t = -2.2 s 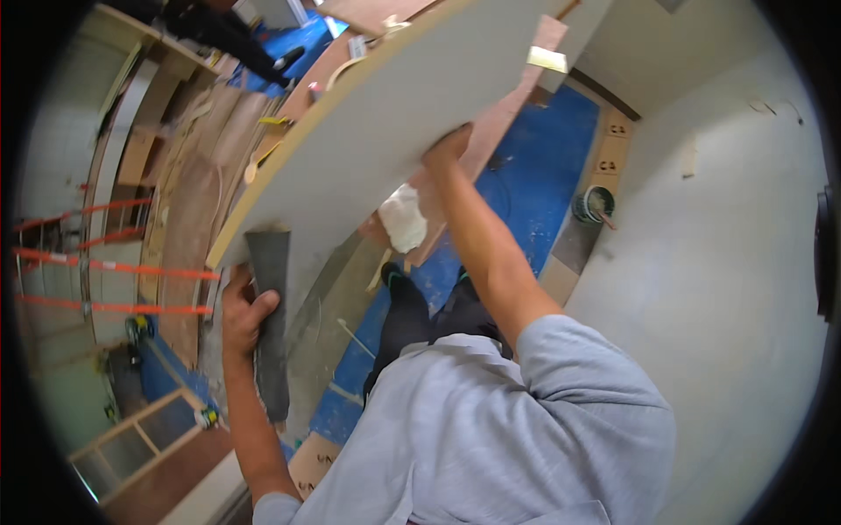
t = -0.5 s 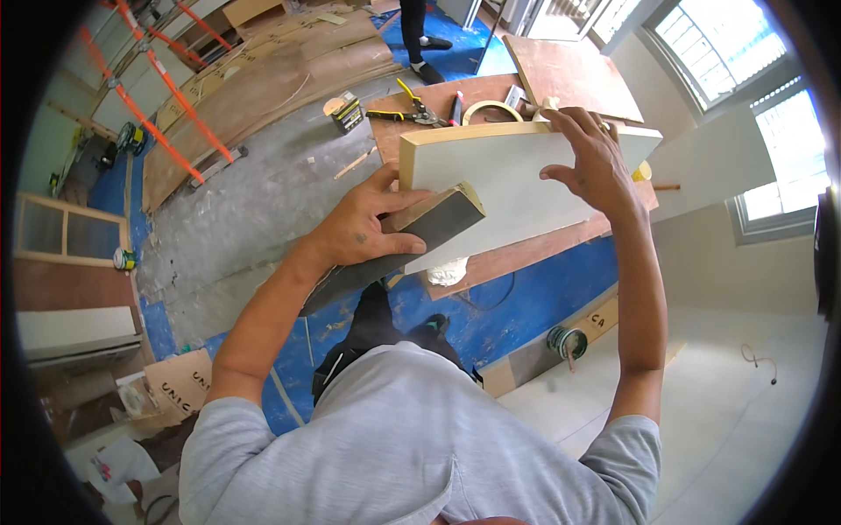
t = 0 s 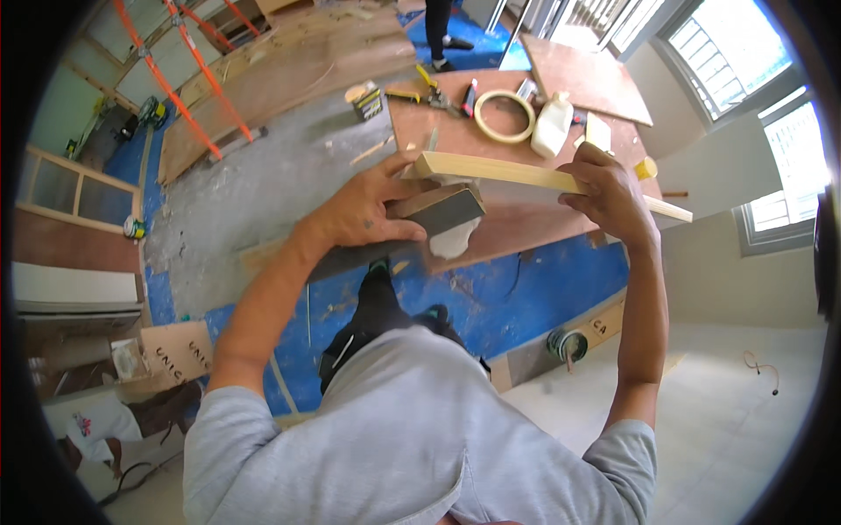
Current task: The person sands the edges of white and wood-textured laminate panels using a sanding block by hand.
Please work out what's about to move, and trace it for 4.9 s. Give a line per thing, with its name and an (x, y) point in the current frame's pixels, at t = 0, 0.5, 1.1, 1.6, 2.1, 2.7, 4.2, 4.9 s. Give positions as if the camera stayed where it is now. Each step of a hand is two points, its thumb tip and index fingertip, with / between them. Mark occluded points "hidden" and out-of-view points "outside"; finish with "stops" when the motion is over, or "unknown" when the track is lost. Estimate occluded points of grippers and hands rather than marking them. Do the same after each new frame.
white and wood-grain laminate panel: (532, 180) (511, 233) (509, 254) (516, 251) (522, 249) (523, 248) (495, 197) (497, 193)
sandpaper-wrapped wooden sanding block: (401, 230) (302, 318) (297, 320) (321, 293) (344, 292) (339, 280) (363, 164) (356, 358)
left hand: (417, 240)/(436, 187) (316, 316)/(322, 287) (310, 294)/(319, 293) (338, 249)/(368, 252) (376, 251)/(394, 265) (364, 226)/(383, 245) (389, 137)/(391, 143) (343, 309)/(349, 317)
right hand: (569, 204)/(565, 174) (536, 270)/(524, 248) (533, 302)/(519, 278) (526, 303)/(511, 283) (524, 306)/(511, 287) (523, 303)/(508, 280) (423, 239)/(423, 203) (417, 227)/(418, 192)

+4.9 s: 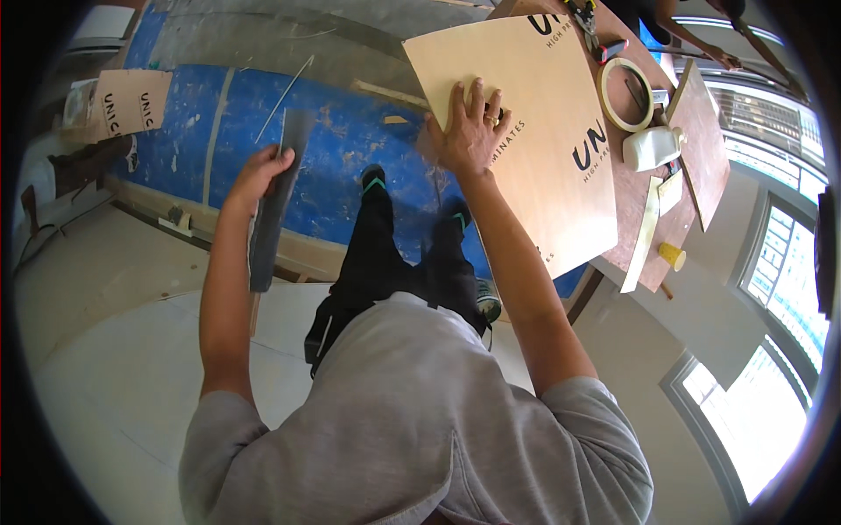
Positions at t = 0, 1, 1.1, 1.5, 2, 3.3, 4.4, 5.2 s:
sandpaper-wrapped wooden sanding block: (273, 210) (411, 149) (394, 128) (409, 140) (403, 126) (398, 142) (450, 94) (443, 74)
left hand: (292, 150)/(293, 160) (392, 91)/(380, 93) (382, 72)/(371, 70) (411, 97)/(397, 89) (407, 78)/(392, 71) (370, 74)/(372, 72) (452, 203)/(443, 200) (440, 144)/(370, 128)
right hand: (431, 116)/(461, 85) (455, 89)/(455, 54) (456, 88)/(457, 53) (451, 89)/(451, 54) (455, 90)/(456, 58) (409, 44)/(411, 42) (471, 3)/(415, 3) (458, 10)/(421, 28)

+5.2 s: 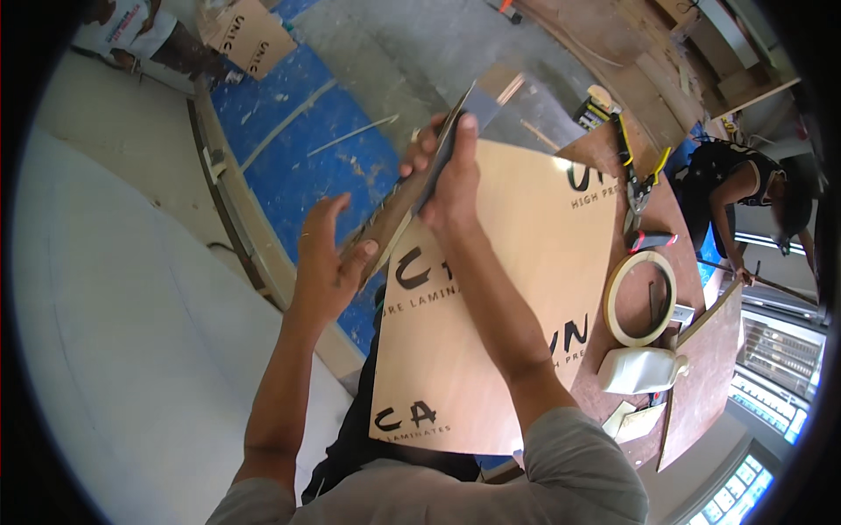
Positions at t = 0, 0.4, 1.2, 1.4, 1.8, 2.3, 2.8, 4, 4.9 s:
sandpaper-wrapped wooden sanding block: (427, 177) (432, 165) (406, 156) (413, 155) (417, 135) (406, 150) (368, 223) (327, 241) (380, 250)
left hand: (382, 247)/(333, 191) (414, 210)/(396, 190) (388, 211)/(363, 182) (394, 207)/(368, 166) (415, 164)/(401, 128) (408, 166)/(399, 130) (357, 162)/(396, 173) (314, 199)/(342, 199) (391, 164)/(388, 188)
right hand: (479, 115)/(436, 120) (491, 107)/(456, 117) (441, 121)/(429, 126) (447, 121)/(435, 121) (443, 105)/(425, 102) (425, 117)/(409, 125) (388, 134)/(396, 123) (372, 149)/(347, 146) (443, 129)/(448, 117)

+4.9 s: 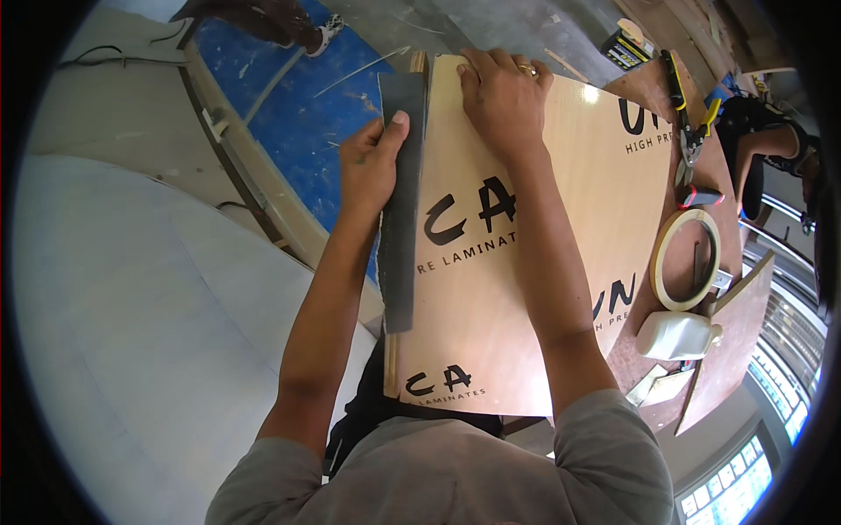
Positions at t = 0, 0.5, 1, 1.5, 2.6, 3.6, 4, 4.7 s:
sandpaper-wrapped wooden sanding block: (401, 217) (404, 178) (400, 167) (405, 154) (396, 253) (416, 228) (405, 234) (427, 265)
left hand: (405, 115)/(404, 143) (419, 72)/(412, 90) (414, 63)/(410, 81) (416, 50)/(399, 70) (405, 144)/(391, 159) (409, 113)/(391, 137) (396, 116)/(373, 144) (418, 169)/(402, 189)
right hand: (465, 70)/(469, 54) (452, 71)/(462, 59) (446, 72)/(457, 63) (444, 72)/(453, 60) (458, 69)/(465, 56) (431, 73)/(431, 54) (432, 71)/(436, 56) (437, 72)/(440, 55)

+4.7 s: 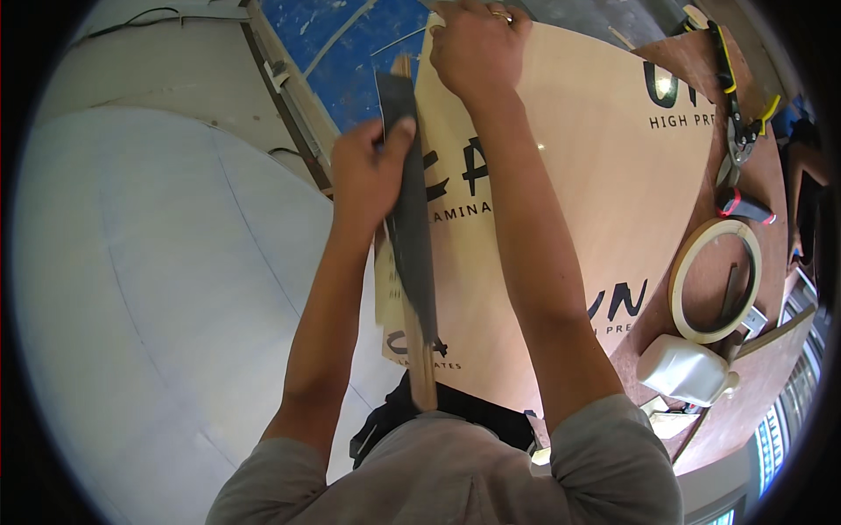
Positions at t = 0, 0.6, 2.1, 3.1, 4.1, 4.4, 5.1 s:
white and wood-grain laminate panel: (536, 223) (536, 223) (536, 223) (533, 244) (527, 243) (532, 225) (532, 225)
sandpaper-wrapped wooden sanding block: (410, 223) (381, 243) (349, 278) (359, 292) (435, 216) (388, 262) (382, 251)
left hand: (407, 126)/(396, 146) (386, 134)/(386, 157) (344, 193)/(352, 207) (344, 212)/(357, 221) (414, 101)/(415, 114) (381, 148)/(384, 164) (362, 142)/(372, 155)
right hand: (439, 30)/(445, 14) (438, 31)/(448, 8) (426, 70)/(432, 8) (444, 93)/(424, 84) (447, 79)/(411, 60) (451, 80)/(423, 64) (432, 123)/(421, 124)

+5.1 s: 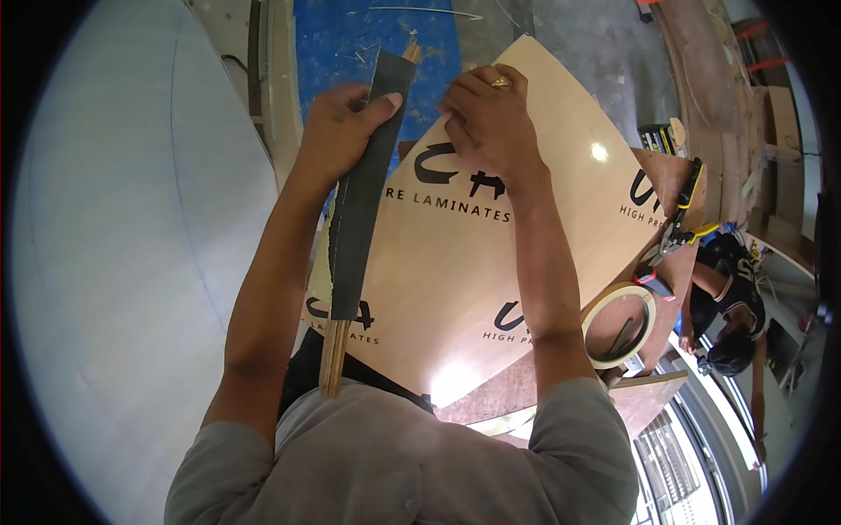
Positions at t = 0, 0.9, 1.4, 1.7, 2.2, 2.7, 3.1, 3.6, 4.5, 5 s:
sandpaper-wrapped wooden sanding block: (359, 210) (408, 181) (423, 158) (399, 224) (447, 121) (459, 107) (413, 152) (366, 247) (316, 226) (364, 257)
left hand: (398, 99)/(386, 113) (457, 70)/(442, 78) (480, 48)/(442, 44) (440, 146)/(402, 148) (508, 31)/(480, 31) (525, 21)/(489, 19) (481, 60)/(441, 64) (402, 157)/(373, 150) (348, 115)/(335, 126) (394, 163)/(372, 164)
right hand: (461, 117)/(449, 111) (490, 99)/(492, 40) (529, 82)/(544, 48) (521, 78)/(536, 53) (514, 76)/(531, 52) (512, 78)/(531, 53) (510, 79)/(530, 54) (523, 74)/(541, 49) (417, 151)/(415, 145) (449, 102)/(443, 89)

